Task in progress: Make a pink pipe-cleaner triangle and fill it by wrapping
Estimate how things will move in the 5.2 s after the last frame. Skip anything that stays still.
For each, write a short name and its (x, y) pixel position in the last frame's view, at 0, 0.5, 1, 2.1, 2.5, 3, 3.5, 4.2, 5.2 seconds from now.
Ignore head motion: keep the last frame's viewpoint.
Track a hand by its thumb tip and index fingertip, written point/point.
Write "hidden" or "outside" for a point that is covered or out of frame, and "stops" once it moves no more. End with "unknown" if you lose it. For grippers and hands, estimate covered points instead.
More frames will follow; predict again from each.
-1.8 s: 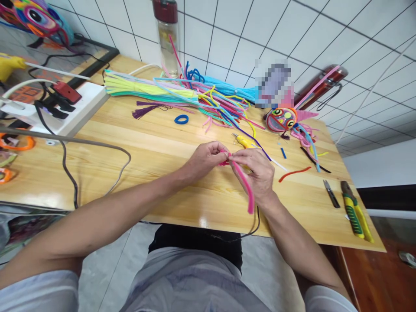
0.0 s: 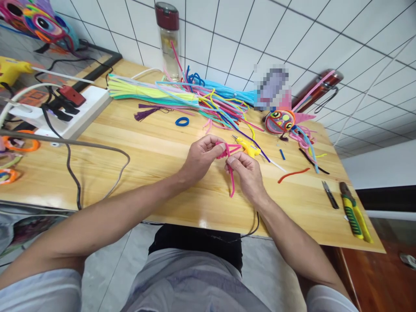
pink pipe-cleaner triangle: (229, 151) (228, 154) (228, 155) (229, 156) (234, 152) (235, 157) (236, 157) (236, 156) (230, 159)
left hand: (228, 146)/(223, 147) (231, 146)/(226, 151) (232, 146)/(225, 151) (235, 150)/(227, 157) (234, 152)/(228, 152) (238, 158)/(231, 159) (234, 156)/(230, 155) (233, 153)/(225, 154) (230, 154)/(225, 156)
right hand: (225, 157)/(228, 166) (227, 160)/(230, 162) (228, 160)/(230, 162) (230, 159)/(233, 162) (233, 156)/(237, 160) (232, 155)/(235, 158) (235, 156)/(236, 158) (233, 155)/(234, 159) (229, 158)/(235, 165)

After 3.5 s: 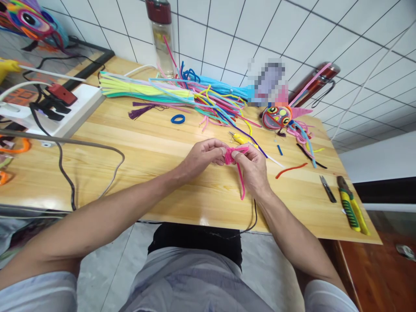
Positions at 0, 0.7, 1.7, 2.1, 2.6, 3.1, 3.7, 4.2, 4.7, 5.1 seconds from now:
right hand: (231, 152)/(233, 155) (230, 151)/(231, 155) (226, 155)/(232, 162) (230, 154)/(231, 157) (230, 157)/(232, 162) (227, 156)/(231, 160) (225, 157)/(234, 163) (227, 158)/(231, 163) (231, 158)/(235, 161) (233, 158)/(235, 160)

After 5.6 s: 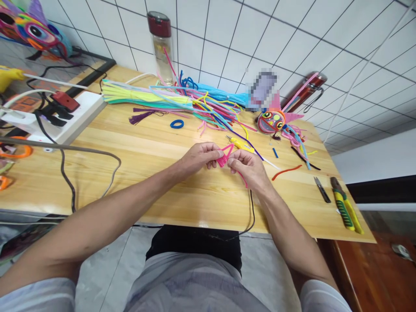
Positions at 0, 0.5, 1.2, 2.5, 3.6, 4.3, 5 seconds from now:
pink pipe-cleaner triangle: (224, 157) (226, 152) (226, 153) (228, 166) (225, 164) (218, 159) (221, 151)
left hand: (227, 155)/(220, 161) (224, 158)/(223, 143) (222, 157)/(225, 152) (229, 168)/(224, 167) (226, 163)/(221, 166) (222, 156)/(218, 159) (220, 148)/(215, 151)
right hand: (227, 162)/(229, 163) (231, 160)/(231, 161) (224, 157)/(226, 161) (229, 153)/(233, 156) (228, 156)/(233, 159) (222, 163)/(219, 166) (231, 153)/(228, 160)

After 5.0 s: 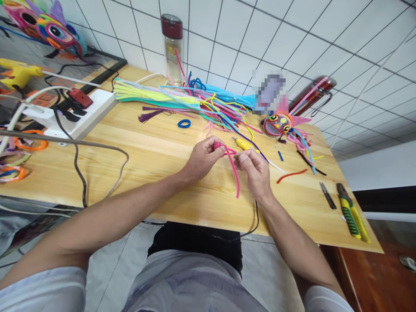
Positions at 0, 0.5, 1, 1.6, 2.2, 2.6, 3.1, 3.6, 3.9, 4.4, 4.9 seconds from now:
left hand: (227, 148)/(222, 151) (229, 150)/(225, 152) (231, 149)/(225, 154) (231, 149)/(225, 153) (237, 155)/(229, 155) (233, 151)/(226, 153) (233, 153)/(226, 156) (234, 148)/(227, 155) (234, 153)/(226, 158) stops
right hand: (238, 154)/(235, 161) (228, 161)/(230, 167) (229, 162)/(232, 166) (230, 162)/(232, 165) stops

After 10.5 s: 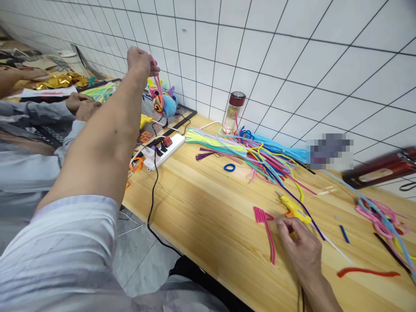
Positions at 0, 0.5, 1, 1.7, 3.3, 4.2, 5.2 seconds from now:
colorful pipe-cleaner fish ornament with pink fins and handle: hidden (171, 103) (207, 104) (322, 176) hidden (344, 193) (344, 193)
right hand: (280, 220)/(278, 226) (280, 221)/(276, 227) (278, 222)/(273, 227) (273, 219)/(270, 228) (269, 217)/(267, 225) (278, 218)/(275, 221) (271, 215)/(273, 221)

